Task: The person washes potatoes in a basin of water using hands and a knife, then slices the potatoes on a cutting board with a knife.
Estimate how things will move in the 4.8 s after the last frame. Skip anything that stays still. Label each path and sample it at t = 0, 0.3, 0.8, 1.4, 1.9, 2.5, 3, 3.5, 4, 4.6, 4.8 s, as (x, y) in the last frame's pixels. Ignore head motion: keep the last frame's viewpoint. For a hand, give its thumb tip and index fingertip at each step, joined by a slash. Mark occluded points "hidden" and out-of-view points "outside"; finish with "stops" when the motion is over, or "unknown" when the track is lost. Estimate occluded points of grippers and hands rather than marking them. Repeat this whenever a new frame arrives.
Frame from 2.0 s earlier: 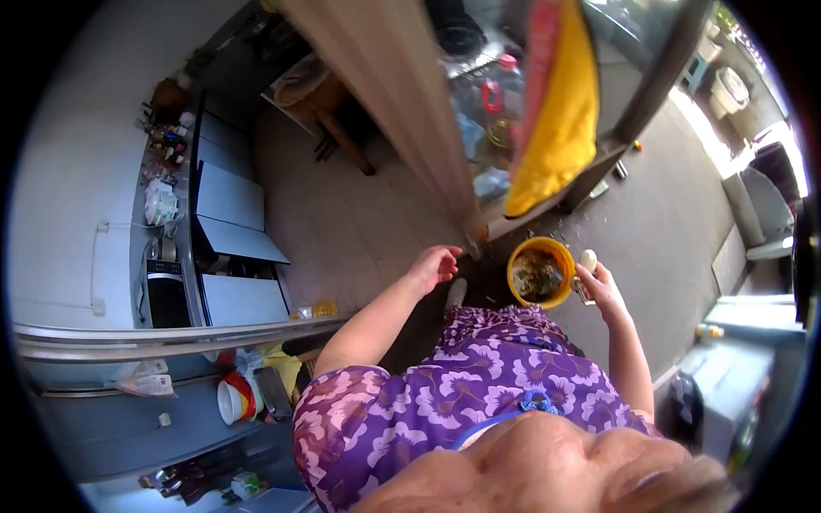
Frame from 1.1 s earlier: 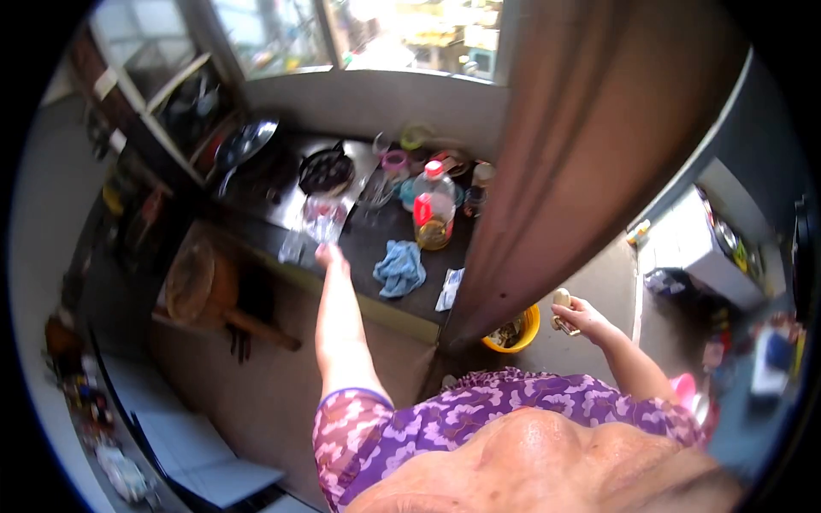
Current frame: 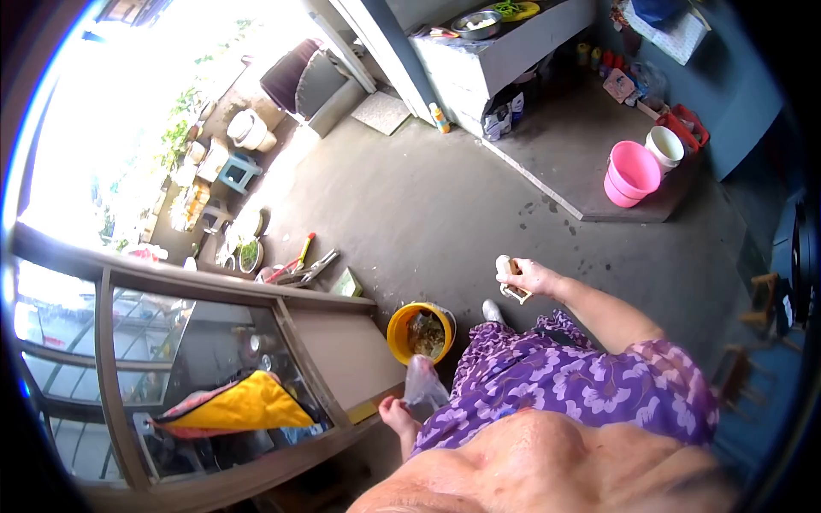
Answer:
clear plastic bag with red contents: (423, 382) (389, 268) (404, 86) (445, 19) (452, 33) (460, 39) stops
white-handled peeler: (514, 291) (530, 199) (569, 135) (565, 49) (548, 11) (546, 25) (543, 39) (537, 39) (531, 40) (537, 47) (539, 50)
slender peeled potato: (505, 265) (527, 174) (567, 110) (563, 35) (544, 1) (519, 12) stops
round peeled potato: hidden hidden hidden hidden (526, 2) (526, 2) (526, 2) (526, 2) (526, 2) (532, 16) (535, 21)
left hand: (398, 401)/(390, 396) (367, 247)/(357, 242) (388, 47)/(382, 42) outside (463, 11)/(455, 9) (513, 5)/(511, 6) (532, 38)/(531, 42) (527, 23)/(533, 23) (527, 32)/(529, 36) (531, 33)/(526, 33) (530, 40)/(528, 42)
right hand: (498, 278)/(504, 276) (519, 178)/(522, 184) (561, 112)/(564, 119) (558, 34)/(561, 41) outside/(545, 7) (532, 14)/(537, 23) (540, 27)/(541, 31) (525, 21)/(524, 23) (541, 42)/(540, 45) (533, 38)/(535, 40) (538, 37)/(538, 38)

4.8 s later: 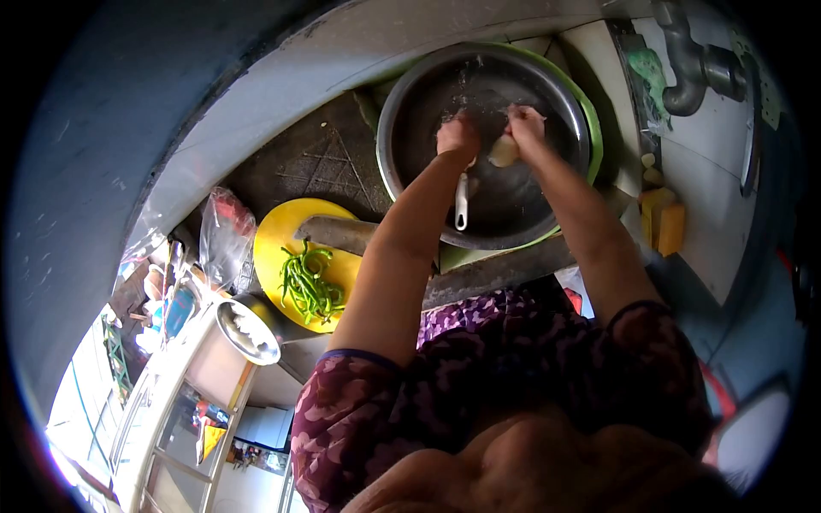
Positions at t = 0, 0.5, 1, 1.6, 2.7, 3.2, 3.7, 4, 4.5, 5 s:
white-handled peeler: (462, 199) (462, 199) (462, 199) (472, 169) (327, 168) stops
slender peeled potato: (453, 112) (453, 112) (453, 112) (453, 112) hidden (483, 171) (453, 108) (453, 108) (453, 108) hidden
large oval peeled potato: (478, 99) (478, 99) (478, 99) (478, 99) (478, 99) (478, 99) (478, 99) (478, 99) (470, 164) (463, 209)
round peeled potato: (503, 150) hidden hidden (502, 188) (502, 188) (502, 188) (498, 194) (491, 183) (491, 183) hidden
left hand: (469, 126)/(465, 118) (468, 189)/(454, 158) (488, 199)/(485, 174) (474, 191)/(465, 171) (445, 167)/(445, 138) (456, 155)/(443, 141) (473, 173)/(470, 168) (457, 122)/(446, 111) (458, 160)/(451, 148) (472, 163)/(474, 167)
right hand: (507, 111)/(505, 111) (462, 163)/(458, 145) (494, 167)/(502, 155) (476, 138)/(474, 132) (461, 172)/(457, 163) (489, 124)/(487, 144) (487, 157)/(487, 154) (465, 107)/(468, 92) (477, 126)/(473, 106) (482, 169)/(485, 167)

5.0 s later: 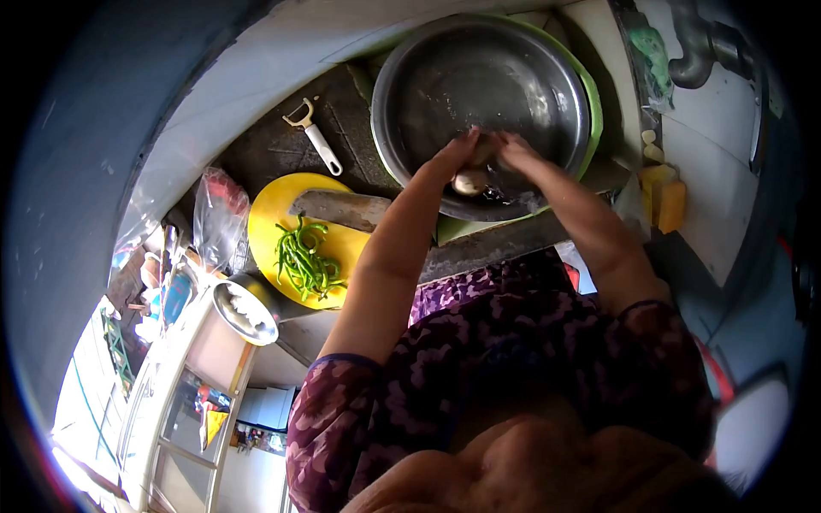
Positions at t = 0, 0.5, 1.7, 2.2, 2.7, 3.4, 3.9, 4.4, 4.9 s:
slender peeled potato: hidden hidden (323, 165) (278, 206) (443, 123) (447, 82) stops
large oval peeled potato: (470, 182) (480, 173) (261, 325) (238, 365) (431, 217) (503, 99) (503, 99) (503, 99) (509, 97)
round peeled potato: hidden hidden (330, 254) (306, 296) (421, 144) (473, 69) stops
large steel basin: (481, 117) (481, 117) (471, 180) (502, 172) (485, 124) (479, 118) stops
cleaver with wooden handle: (343, 210) (343, 210) (343, 210) (343, 210) (343, 210) (343, 210) (357, 223) (552, 117) (606, 101)
dark faucet lever: (758, 109) (758, 109) (758, 109) (758, 109) (758, 109) (710, 33) (722, 76) (729, 88) (729, 88)
left hand: (475, 129)/(477, 133) (497, 140)/(500, 155) (242, 219)/(302, 187) (219, 289)/(255, 252) (391, 145)/(442, 139) (403, 229)/(361, 224) (401, 291)/(354, 260) (501, 147)/(505, 134) (510, 104)/(511, 85)
right hand: (488, 135)/(490, 133) (504, 158)/(494, 154) (526, 241)/(541, 237) (637, 238)/(628, 197) (515, 223)/(510, 219) unknown

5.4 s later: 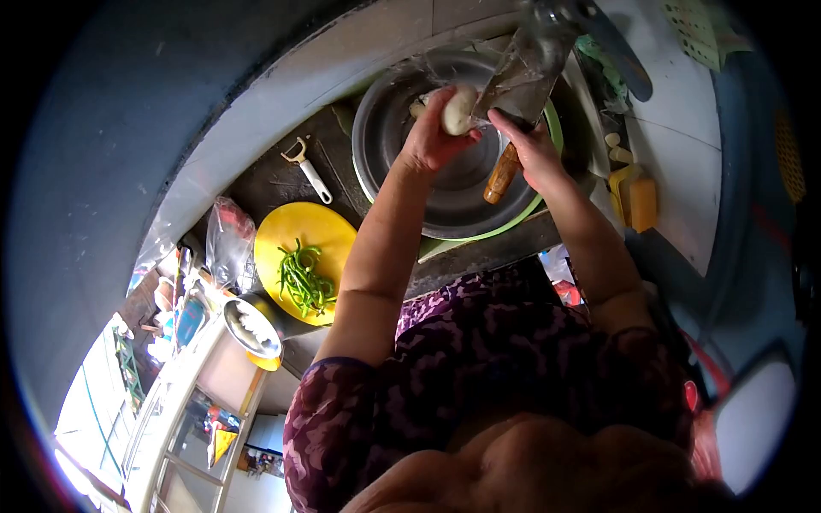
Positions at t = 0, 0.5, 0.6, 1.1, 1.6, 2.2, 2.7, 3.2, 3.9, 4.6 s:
large oval peeled potato: (459, 112) (472, 118) (470, 119) (463, 126) (462, 138) (466, 138) (468, 139) (470, 139) (467, 135) (478, 132)
cleaver with wooden handle: (522, 82) (539, 86) (534, 82) (531, 86) (492, 87) (503, 90) (533, 100) (523, 95) (507, 93) (551, 99)
left hand: (448, 87)/(469, 92) (465, 90)/(483, 94) (462, 93)/(479, 96) (449, 99)/(473, 106) (446, 109)/(464, 112) (454, 118)/(473, 119) (451, 117)/(471, 124) (460, 113)/(480, 120) (460, 109)/(476, 116) (464, 108)/(482, 116)
right hand: (497, 112)/(494, 103) (501, 122)/(501, 120) (497, 122)/(497, 121) (505, 111)/(498, 109) (490, 138)/(504, 132) (492, 147)/(508, 140) (512, 132)/(511, 137) (498, 133)/(499, 131) (499, 136)/(520, 136) (519, 126)/(514, 126)

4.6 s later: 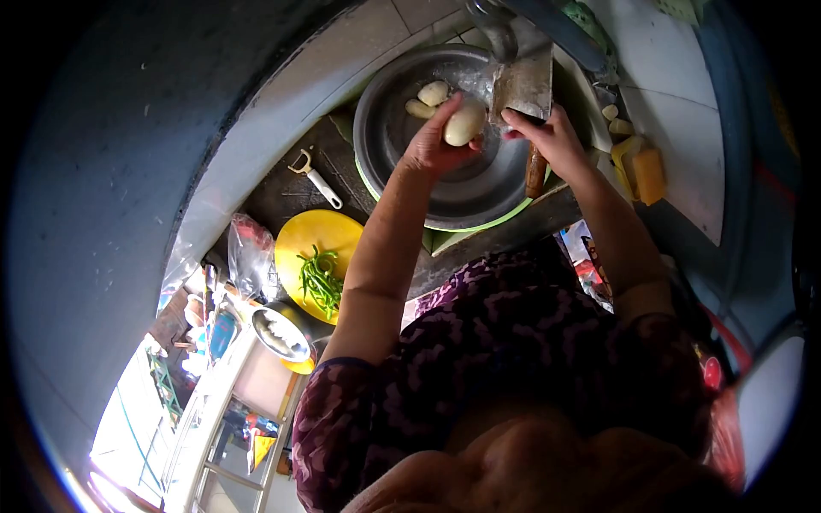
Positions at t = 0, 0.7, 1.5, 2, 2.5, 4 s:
large oval peeled potato: (464, 123) (460, 131) (439, 131) (406, 125) stops
round peeled potato: (434, 94) (434, 94) (470, 107) (487, 114) (475, 122) (469, 116)
cleaver with wooden handle: (521, 81) (510, 78) (507, 103) (517, 100) (519, 92) (492, 78)
left hand: (453, 99)/(472, 105) (444, 101)/(476, 113) (443, 101)/(438, 87) (476, 112)/(466, 95) (463, 105)/(480, 106) (447, 96)/(454, 94)
right hand: (506, 111)/(504, 111) (498, 117)/(511, 115) (501, 146)/(504, 140) (508, 139)/(512, 138) (509, 130)/(513, 129) (484, 123)/(489, 121)

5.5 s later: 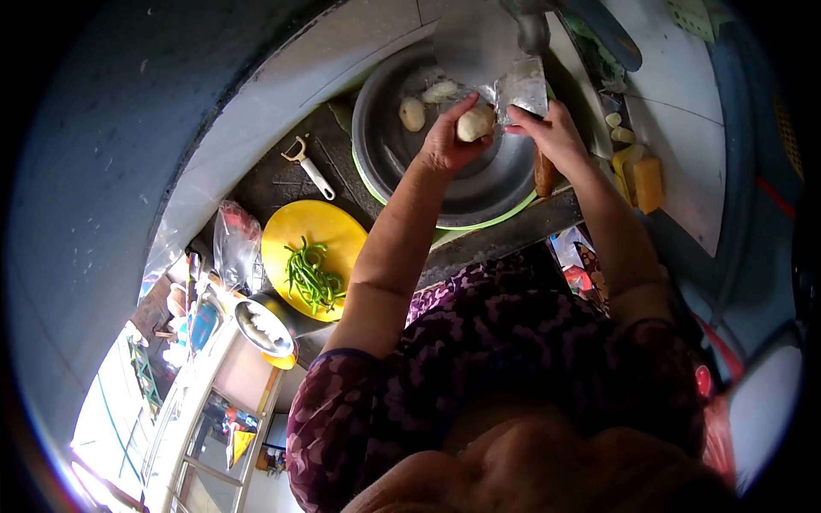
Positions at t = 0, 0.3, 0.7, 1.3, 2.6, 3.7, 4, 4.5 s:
slender peeled potato: (439, 92) (439, 92) (439, 92) (439, 92) (439, 92) (452, 108) (454, 110) (390, 137)
round peeled potato: (475, 123) (471, 117) (476, 124) (466, 126) (468, 120) (415, 130) (402, 134) (402, 134)
cleaver with wooden handle: (520, 85) (507, 93) (517, 89) (496, 95) (491, 79) (513, 97) (480, 98) (444, 111)
left hand: (467, 93)/(480, 101) (463, 94)/(482, 93) (470, 100)/(486, 108) (462, 105)/(470, 112) (458, 93)/(485, 96) (457, 97)/(461, 75) (455, 126)/(453, 109) (399, 118)/(418, 108)
right hand: (511, 98)/(512, 107) (499, 123)/(519, 123) (505, 113)/(528, 119) (492, 127)/(520, 131) (489, 119)/(503, 122) (509, 140)/(519, 144) (493, 135)/(500, 131) (458, 151)/(470, 156)

